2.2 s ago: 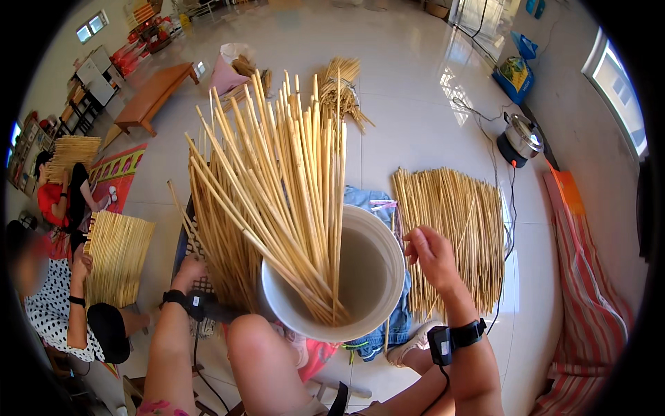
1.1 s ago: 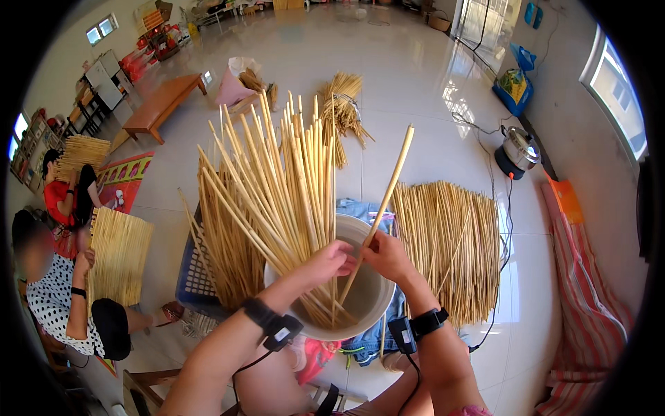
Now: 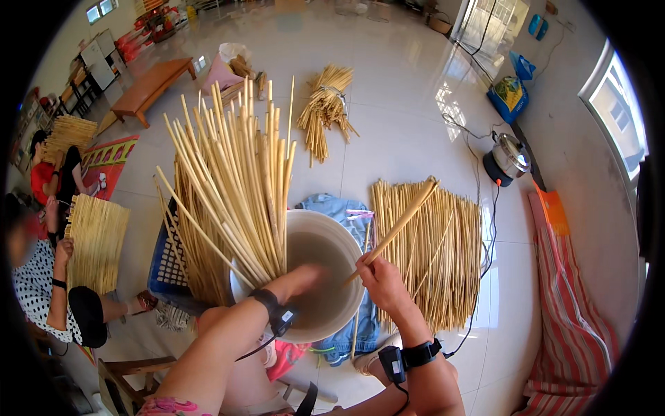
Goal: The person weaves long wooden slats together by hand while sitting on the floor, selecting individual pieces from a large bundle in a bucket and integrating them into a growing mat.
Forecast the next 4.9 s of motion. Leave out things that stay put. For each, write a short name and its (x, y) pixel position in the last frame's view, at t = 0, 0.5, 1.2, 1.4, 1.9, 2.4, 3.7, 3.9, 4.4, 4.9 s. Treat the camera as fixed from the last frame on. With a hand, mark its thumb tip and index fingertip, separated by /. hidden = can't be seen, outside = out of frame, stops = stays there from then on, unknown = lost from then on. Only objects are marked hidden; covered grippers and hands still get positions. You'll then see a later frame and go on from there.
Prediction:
thick yellow reed stalk: (393, 233) (448, 233) (444, 234) (440, 231) (423, 231) (417, 246) (409, 225) (389, 228) (427, 229) (449, 236)
left hand: (323, 267)/(328, 273) (358, 277)/(356, 290) (356, 278)/(348, 293) (361, 275)/(362, 288) (358, 271)/(358, 291) (360, 284)/(365, 295) (314, 256)/(311, 256) (331, 274)/(334, 279) (359, 282)/(353, 288) (360, 294)/(361, 294)
right hand: (362, 266)/(362, 263) (434, 235)/(424, 240) (440, 232)/(432, 240) (434, 229)/(426, 240) (411, 233)/(406, 240) (424, 230)/(419, 241) (376, 254)/(381, 251) (364, 263)/(367, 261) (413, 234)/(407, 239) (459, 230)/(444, 236)

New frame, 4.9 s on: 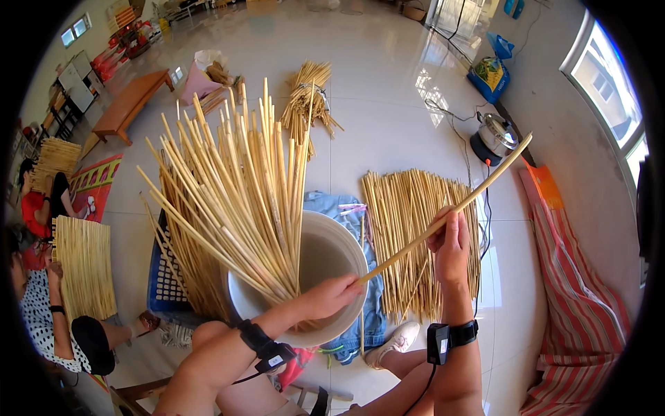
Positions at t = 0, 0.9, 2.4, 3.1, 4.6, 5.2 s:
thick yellow reed stalk: (445, 219) (416, 232) (224, 188) (370, 216) (445, 228) (421, 225)
left hand: (360, 290)/(361, 289) (361, 277)/(359, 278) (243, 196)/(249, 193) (351, 268)/(342, 247) (359, 275)/(352, 286) (351, 280)/(350, 282)
right hand: (454, 212)/(439, 220) (427, 217)/(417, 227) (372, 237)/(363, 253) (445, 220)/(434, 231) (450, 217)/(436, 229) (417, 222)/(405, 233)

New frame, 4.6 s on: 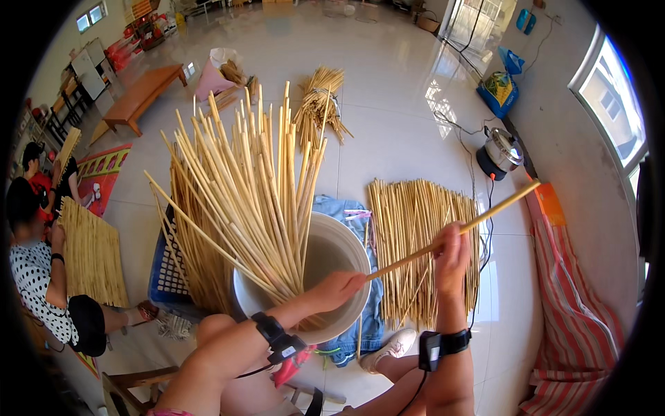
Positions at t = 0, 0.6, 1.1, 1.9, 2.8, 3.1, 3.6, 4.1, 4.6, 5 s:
thick yellow reed stalk: (449, 237) (426, 233) (400, 235) (404, 237) (427, 227) (439, 235) (431, 236) (419, 232) (391, 238) (377, 216)
left hand: (363, 277)/(356, 289) (355, 282)/(354, 284) (365, 265)/(366, 276) (343, 256)/(349, 261) (353, 277)/(357, 286) (357, 289)/(367, 288) (356, 284)/(352, 293) (361, 277)/(360, 289) (366, 268)/(368, 275) (355, 257)/(354, 250)
right hand: (454, 226)/(440, 237) (422, 230)/(410, 240) (383, 243)/(371, 255) (389, 240)/(387, 245) (412, 233)/(405, 237) (446, 225)/(435, 230) (440, 225)/(431, 232) (415, 230)/(410, 238) (374, 246)/(375, 250) (396, 233)/(383, 240)

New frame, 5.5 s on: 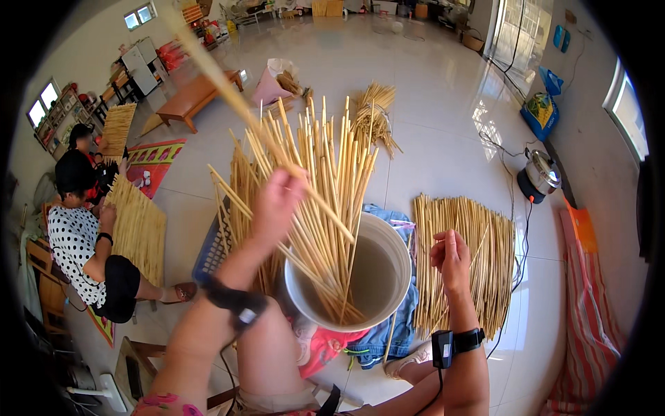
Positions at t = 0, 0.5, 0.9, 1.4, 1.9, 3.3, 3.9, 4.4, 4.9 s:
thick yellow reed stalk: (275, 151) (133, 201) (193, 207) hidden hidden hidden hidden hidden hidden
thin yellow reed stalk: hidden hidden hidden hidden hidden (491, 224) (501, 208) (490, 208) (497, 207)
left hand: (299, 179)/(305, 176) (142, 199)/(148, 203) (210, 218)/(212, 222) (231, 228)/(231, 223) (291, 244)/(287, 251) (378, 285)/(376, 281) (371, 278)/(370, 273) (358, 277)/(354, 280) (404, 269)/(403, 277)
right hand: (451, 231)/(437, 239) (457, 232)/(442, 244) (444, 237)/(433, 249) (434, 239)/(425, 250) (427, 242)/(420, 254) (466, 238)/(460, 243) (441, 245)/(437, 245) (425, 252)/(423, 252) (441, 243)/(435, 245)

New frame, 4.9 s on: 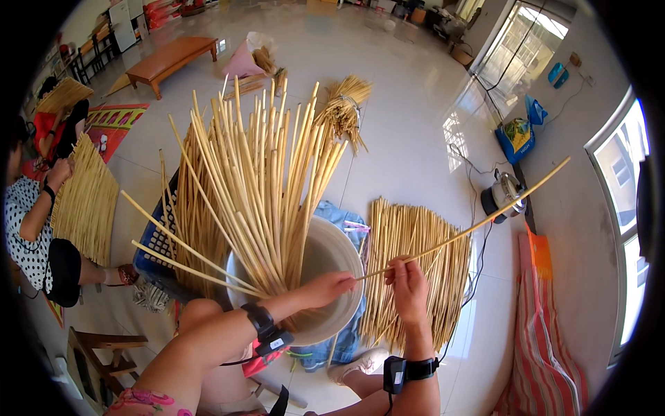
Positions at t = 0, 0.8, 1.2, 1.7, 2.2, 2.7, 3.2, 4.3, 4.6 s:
thin yellow reed stalk: (463, 233) (462, 252) (454, 251) (444, 253) (446, 255) (457, 253) (459, 254) (452, 237) (446, 231)
left hand: (354, 282)/(352, 289) (350, 284)/(343, 290) (359, 279)/(362, 281) (356, 281)/(362, 281) (358, 277)/(362, 277) (355, 275)/(342, 277) (353, 281)/(353, 280) (342, 272)/(343, 278) (360, 277)/(359, 280)
right hand: (399, 263)/(391, 264) (438, 258)/(425, 262) (424, 258)/(411, 263) (427, 256)/(413, 260) (427, 257)/(416, 260) (409, 260)/(400, 263) (429, 256)/(418, 261) (376, 271)/(372, 271) (375, 267)/(372, 268)

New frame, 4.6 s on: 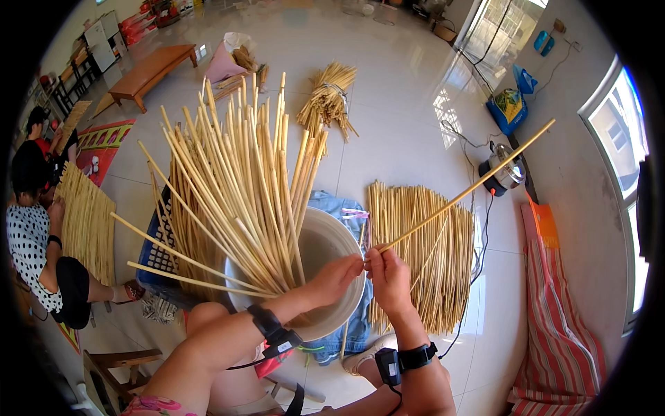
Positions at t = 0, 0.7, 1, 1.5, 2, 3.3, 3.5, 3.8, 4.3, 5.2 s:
thin yellow reed stalk: (445, 208) (482, 251) (483, 250) (465, 218) (482, 243) (317, 210) (305, 207) (360, 216) (456, 233) (444, 248)
left hand: (360, 264)/(361, 268) (332, 278)/(327, 278) (312, 273)/(309, 266) (348, 262)/(351, 259) (350, 274)/(344, 273) (307, 205)/(320, 208) (319, 212)/(329, 216) (335, 251)/(328, 236) (328, 235)/(325, 222) (312, 267)/(311, 265)
right hand: (375, 252)/(372, 254) (493, 245)/(478, 252) (474, 246)/(461, 251) (389, 254)/(385, 252) (480, 239)/(465, 247) (396, 245)/(411, 241) (390, 250)/(397, 249) (461, 237)/(460, 240) (419, 241)/(411, 244) (435, 245)/(427, 246)

